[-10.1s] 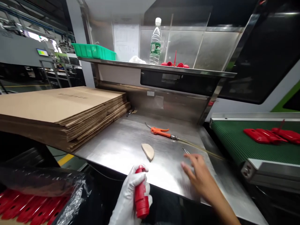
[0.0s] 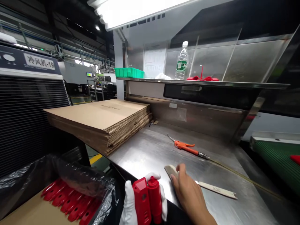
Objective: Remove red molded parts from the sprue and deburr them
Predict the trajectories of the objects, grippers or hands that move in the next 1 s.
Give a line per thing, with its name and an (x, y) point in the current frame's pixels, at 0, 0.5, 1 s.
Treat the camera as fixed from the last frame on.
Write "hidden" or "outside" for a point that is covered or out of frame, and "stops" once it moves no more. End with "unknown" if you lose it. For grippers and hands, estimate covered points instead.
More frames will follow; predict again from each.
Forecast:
pair of red molded parts: (148, 200) (153, 185) (156, 175)
beige half-round buffing pad: (172, 174) (180, 177) (189, 180)

